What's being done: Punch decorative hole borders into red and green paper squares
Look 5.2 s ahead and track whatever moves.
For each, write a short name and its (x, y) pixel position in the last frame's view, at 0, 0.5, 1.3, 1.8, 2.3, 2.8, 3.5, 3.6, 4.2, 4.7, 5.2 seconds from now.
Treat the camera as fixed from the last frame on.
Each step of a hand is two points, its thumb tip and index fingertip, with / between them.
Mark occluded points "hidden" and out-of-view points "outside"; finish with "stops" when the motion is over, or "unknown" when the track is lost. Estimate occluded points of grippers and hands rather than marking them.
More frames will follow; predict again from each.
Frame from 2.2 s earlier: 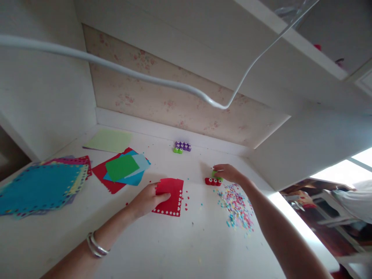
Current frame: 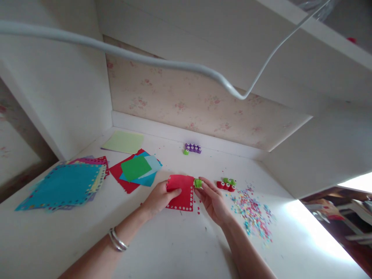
red paper square with punched border: (180, 192) (181, 192) (182, 194) (182, 194) (182, 194) (182, 198) (182, 201) (182, 201) (182, 201) (181, 201) (181, 195)
small green craft punch: (198, 184) (201, 187) (201, 186) (200, 187) (200, 188) (197, 191) (198, 193) (197, 194) (197, 194) (198, 194) (216, 182)
left hand: (183, 189)/(185, 183) (184, 188)/(184, 183) (184, 191)/(186, 183) (183, 190)/(185, 184) (183, 191)/(185, 186) (184, 195)/(187, 190) (184, 199)/(188, 192) (184, 199)/(188, 193) (185, 199)/(190, 192) (185, 198)/(189, 190) (184, 193)/(185, 191)
right hand: (203, 185)/(201, 179) (201, 190)/(198, 181) (199, 191)/(199, 183) (201, 190)/(198, 184) (201, 189)/(197, 184) (197, 192)/(193, 185) (196, 194)/(192, 190) (195, 194)/(192, 190) (193, 194)/(190, 193) (194, 193)/(191, 194) (217, 179)/(212, 177)

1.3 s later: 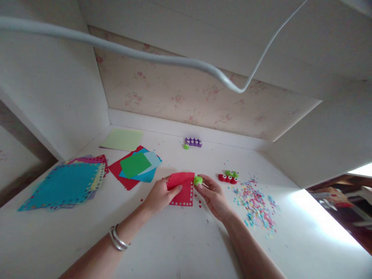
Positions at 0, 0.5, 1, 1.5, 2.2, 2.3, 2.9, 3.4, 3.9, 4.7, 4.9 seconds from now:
small green craft punch: (198, 181) (198, 182) (197, 182) (194, 185) (195, 188) (195, 188) (195, 189) (195, 189) (215, 176) (225, 165) (223, 170)
left hand: (183, 185)/(185, 177) (182, 185)/(184, 178) (182, 186)/(185, 180) (183, 190)/(187, 185) (184, 193)/(188, 187) (184, 194)/(188, 187) (185, 194)/(189, 186) (185, 193)/(189, 184) (183, 188)/(185, 186) stops
right hand: (199, 185)/(199, 177) (201, 184)/(197, 178) (200, 183)/(197, 178) (197, 187)/(193, 179) (195, 188)/(192, 184) (195, 188)/(192, 185) (193, 189)/(189, 188) (193, 187)/(191, 189) (218, 172)/(212, 170) (225, 166)/(223, 163) (224, 171)/(221, 168)

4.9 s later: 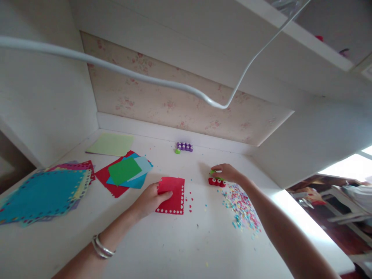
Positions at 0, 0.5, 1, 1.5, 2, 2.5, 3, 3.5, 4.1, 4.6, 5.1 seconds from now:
small green craft punch: (177, 151) (177, 151) (177, 151) (176, 152) (185, 180) (188, 181) (186, 183) (186, 187) stops
left hand: (174, 193)/(174, 192) (174, 193)/(175, 191) (172, 189)/(173, 187) (171, 188)/(173, 186) (172, 187)/(174, 183) (172, 187)/(175, 183) (170, 187)/(173, 185) (173, 192)/(177, 189) (174, 193)/(178, 190) (176, 195)/(181, 186) (176, 195)/(182, 188)
right hand: (214, 175)/(211, 172) (213, 174)/(212, 174) (187, 155)/(185, 151) (179, 153)/(178, 152) (189, 183)/(187, 176) (188, 185)/(186, 179) (185, 186)/(186, 180) (186, 191)/(185, 183) (189, 186)/(186, 184) (188, 187)/(183, 185) (186, 187)/(182, 187)

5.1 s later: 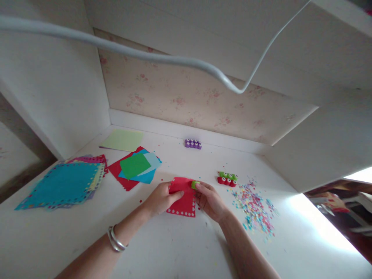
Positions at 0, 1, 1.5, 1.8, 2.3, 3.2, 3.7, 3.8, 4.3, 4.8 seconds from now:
small green craft punch: (195, 185) (197, 184) (222, 166) (224, 161) (218, 173) stops
small purple craft punch: (199, 146) (199, 146) (199, 146) (199, 146) (199, 146) (199, 153) (196, 181) (195, 182) (194, 183) (193, 185)
left hand: (185, 192)/(191, 186) (185, 189)/(187, 185) (185, 189)/(185, 188) (184, 189)/(185, 188) (184, 190)/(184, 188) (180, 188)/(182, 185) (182, 193)/(185, 192) (182, 194)/(185, 194) stops
right hand: (195, 185)/(191, 184) (197, 182)/(194, 183) (226, 167)/(226, 161) (225, 163)/(223, 162) (220, 175)/(217, 172) (200, 152)/(199, 152) (200, 183)/(196, 177) (199, 184)/(194, 178) (198, 186)/(194, 180) (197, 187)/(192, 182)

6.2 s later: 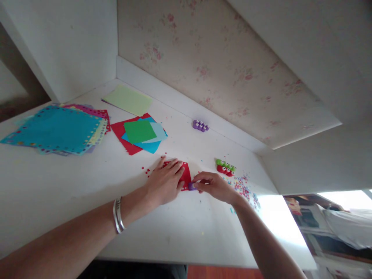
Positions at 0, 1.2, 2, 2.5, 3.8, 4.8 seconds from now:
red paper square with punched border: (177, 175) (178, 176) (180, 171) (177, 170) (183, 166) (186, 167)
small purple craft punch: (192, 186) (193, 191) (214, 196) (218, 192) (245, 158) hidden
left hand: (184, 180)/(187, 169) (182, 180)/(186, 171) (182, 172)/(184, 162) (176, 168)/(181, 151) (177, 165)/(182, 151) (183, 159)/(180, 158)
right hand: (195, 185)/(193, 185) (195, 189)/(192, 187) (208, 194)/(202, 193) (211, 192)/(204, 189) (240, 156)/(239, 156) (218, 141)/(215, 137)

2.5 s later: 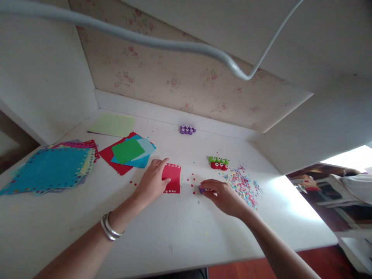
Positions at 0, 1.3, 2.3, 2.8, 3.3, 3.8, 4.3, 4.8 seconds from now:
red paper square with punched border: (169, 178) (174, 173) (176, 173) (173, 168) (174, 161) (174, 159) (176, 160) (179, 161)
small purple craft punch: (202, 189) (228, 150) hidden hidden (223, 156) stops
small purple craft punch: (190, 131) (190, 131) (190, 131) (191, 136) (195, 151) (190, 170) (190, 171) (188, 174)
left hand: (168, 177)/(169, 159) (167, 174)/(170, 159) (170, 166)/(169, 166) (169, 164)/(167, 160) (170, 165)/(165, 166) (175, 165)/(172, 162) (175, 165)/(174, 166) (177, 168)/(177, 167)
right hand: (205, 191)/(198, 190) (228, 149)/(228, 149) (205, 140)/(202, 137) (192, 135)/(190, 133) (196, 148)/(194, 149) (196, 166)/(191, 164) (193, 172)/(189, 166) (189, 174)/(186, 167)

